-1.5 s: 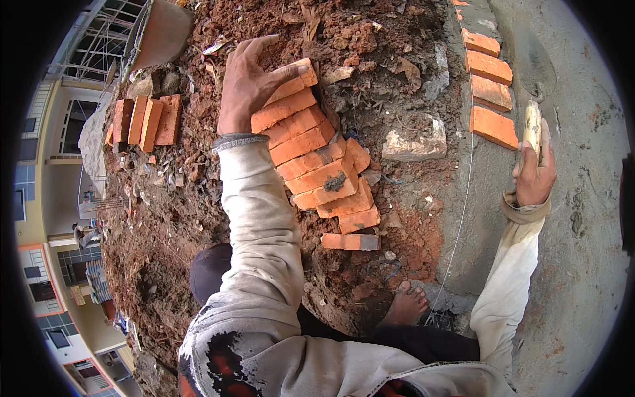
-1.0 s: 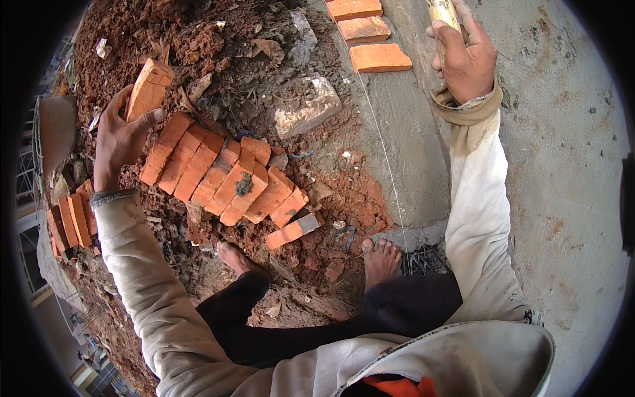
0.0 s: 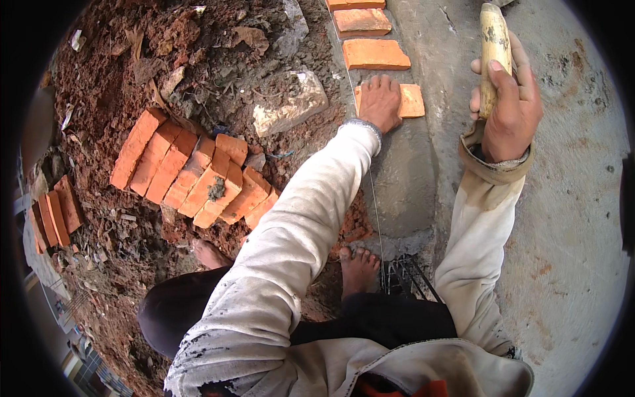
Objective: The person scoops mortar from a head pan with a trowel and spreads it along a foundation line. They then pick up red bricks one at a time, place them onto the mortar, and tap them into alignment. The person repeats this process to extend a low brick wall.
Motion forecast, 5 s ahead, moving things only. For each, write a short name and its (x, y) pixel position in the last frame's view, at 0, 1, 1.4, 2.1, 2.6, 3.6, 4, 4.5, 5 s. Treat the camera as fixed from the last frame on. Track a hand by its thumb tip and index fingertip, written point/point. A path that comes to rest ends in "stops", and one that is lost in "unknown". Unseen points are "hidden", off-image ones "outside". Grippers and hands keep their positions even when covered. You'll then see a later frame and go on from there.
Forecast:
trowel with wooden handle: (494, 35) (422, 124) (422, 115) (417, 100) (428, 77) (499, 59) (481, 55) (442, 101) (439, 158)
red brick: (137, 148) (137, 148) (137, 148) (140, 137) (80, 164) (403, 139) (399, 144) (390, 146) (392, 145)
left hand: (396, 118)/(394, 89) (372, 111)/(354, 112) (364, 111)/(345, 108) (149, 156)/(129, 142) (65, 198)/(76, 150) (410, 142)/(406, 125) (405, 138)/(401, 130) (361, 142)/(345, 135) (389, 145)/(358, 136)
right hand: (498, 65)/(499, 35) (421, 163)/(433, 142) (418, 157)/(429, 140) (413, 148)/(423, 131) (427, 128)/(443, 95) (486, 107)/(504, 77) (475, 111)/(489, 77) (426, 145)/(433, 132) (421, 199)/(442, 178)

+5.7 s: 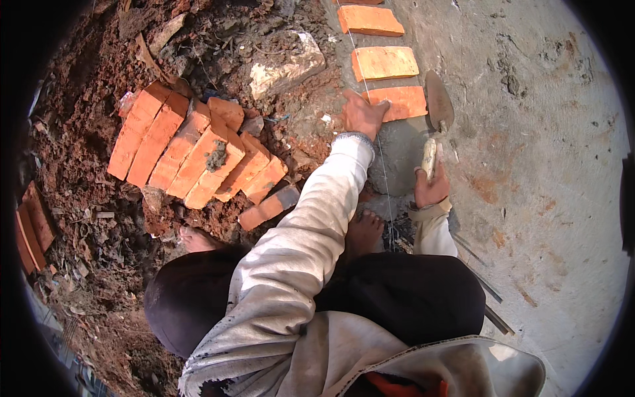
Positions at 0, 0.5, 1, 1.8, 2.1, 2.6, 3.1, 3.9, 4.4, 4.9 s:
trowel with wooden handle: (435, 134) (452, 104) (449, 104) (453, 107) (458, 107) (470, 110) (452, 143) (418, 329) (435, 344) (431, 340)
red brick: (137, 131) (137, 131) (142, 117) (137, 132) (144, 133) (141, 124) (137, 124) (118, 115) (424, 145) (410, 142)
left hand: (389, 104)/(353, 98) (133, 146)/(106, 137) (166, 142)/(132, 105) (157, 153)/(126, 112) (140, 172)/(133, 106) (151, 150)/(125, 109) (128, 146)/(127, 134) (123, 162)/(94, 122) (404, 168)/(404, 126) (399, 160)/(398, 126)
right hand: (422, 169)/(438, 151) (435, 145)/(452, 119) (434, 143)/(449, 116) (436, 146)/(449, 123) (441, 141)/(455, 119) (450, 143)/(465, 119) (433, 207)/(451, 169) outside/(422, 362) outside/(437, 369) (428, 394)/(432, 369)

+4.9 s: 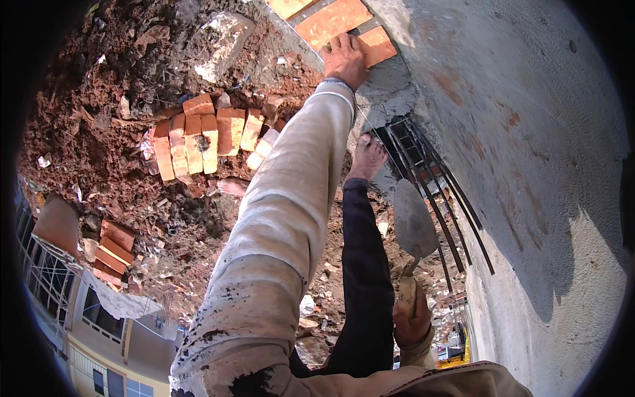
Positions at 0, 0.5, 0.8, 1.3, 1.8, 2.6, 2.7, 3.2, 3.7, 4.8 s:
trowel with wooden handle: (413, 253) (397, 189) (387, 130) (390, 105) (391, 103) (362, 162) (350, 163) (359, 194) (379, 221) (403, 225)
red brick: (365, 51) (353, 53) stops
red brick: (164, 150) (164, 150) (164, 150) (164, 150) (164, 150) (169, 145) (164, 148) (147, 185) (369, 75) (382, 85)
left hand: (365, 69)/(351, 37) (335, 70)/(312, 70) (346, 63)/(330, 69) (346, 66)/(332, 75) (346, 67)/(332, 74) (179, 153)/(162, 138) (177, 157)/(160, 141) (125, 190)/(137, 166) (376, 103)/(360, 68) (392, 99)/(386, 71)
right hand: (399, 309)/(413, 284) (386, 246)/(399, 226) (371, 181)/(388, 165) (378, 140)/(398, 128) (376, 142)/(398, 128) (346, 211)/(366, 193) (342, 214)/(361, 197) (349, 244)/(368, 223) (363, 267)/(383, 248) (383, 273)/(400, 258)

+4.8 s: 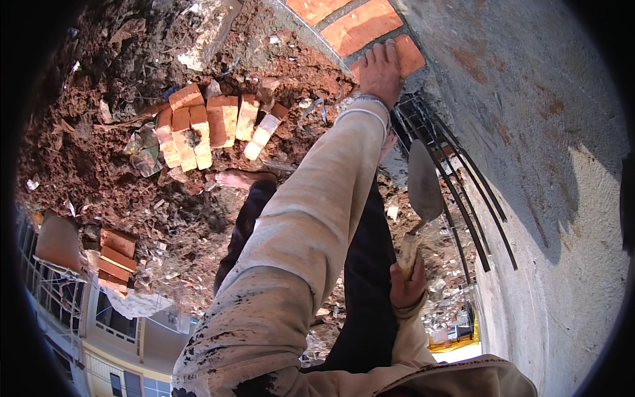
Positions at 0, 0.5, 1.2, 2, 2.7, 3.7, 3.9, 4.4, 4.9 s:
trowel with wooden handle: (419, 213) (402, 176) (402, 123) (410, 110) (412, 106) (435, 119) (405, 156) (341, 210) (348, 241)
left hand: (402, 76)/(394, 45) (370, 74)/(358, 77) (371, 70)/(358, 74) (372, 69)/(360, 71) (373, 69)/(359, 70) (254, 207)/(254, 193) (214, 252)/(214, 244) (255, 293)/(256, 287) (170, 289)/(172, 282)
right hand: (398, 266)/(416, 248) (384, 232)/(404, 211) (381, 171)/(402, 156) (384, 146)/(407, 135) (383, 144)/(408, 134) (400, 160)/(425, 154) (390, 209)/(405, 198) (365, 247)/(381, 229) (365, 273)/(377, 250)

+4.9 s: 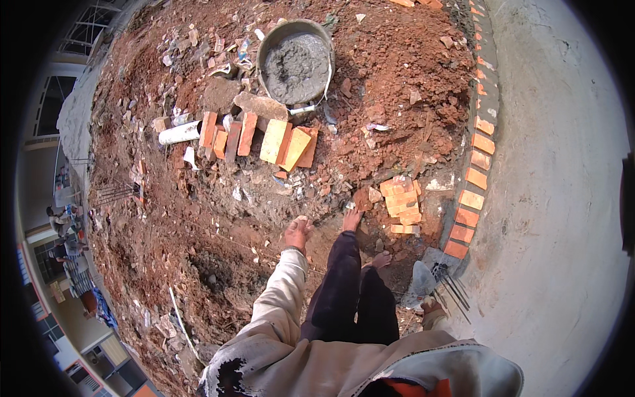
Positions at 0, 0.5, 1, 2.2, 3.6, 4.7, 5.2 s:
trowel with wooden handle: (424, 287) (334, 135) (305, 78) (345, 91) (486, 134) (485, 133) (495, 144)
left hand: (304, 218)/(305, 216) (242, 127)/(217, 134) (274, 143)/(257, 136) (276, 141)/(261, 134) (319, 276)/(304, 273) (340, 280)/(328, 279) (353, 277)/(341, 276)
right hand: (424, 302)/(428, 298) (340, 181)/(350, 160) (305, 98)/(310, 86) (360, 123)/(365, 108) (486, 144)/(482, 147) (485, 136)/(478, 138) (497, 151)/(499, 157)

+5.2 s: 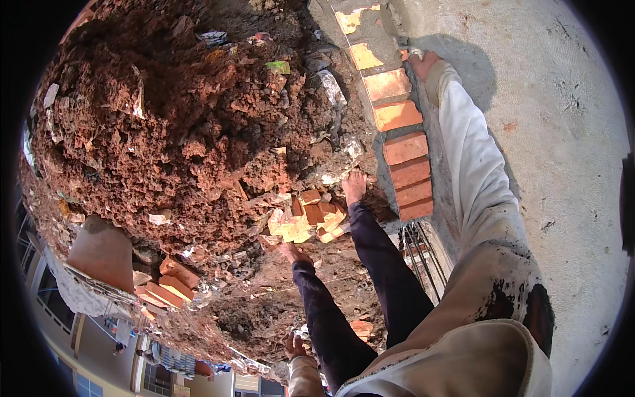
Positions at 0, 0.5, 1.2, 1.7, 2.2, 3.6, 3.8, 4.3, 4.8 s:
trowel with wooden handle: (397, 46) (407, 76) (391, 44) (386, 25) (386, 71) (399, 56) (379, 64) (394, 65) (363, 44)
right hand: (405, 60)/(418, 63) (417, 97)/(429, 92) (402, 50)/(413, 60) (382, 35)/(388, 46) (387, 86)/(374, 90) (410, 94)/(414, 78) (403, 98)/(406, 79) (403, 90)/(412, 78) (366, 68)/(379, 66)

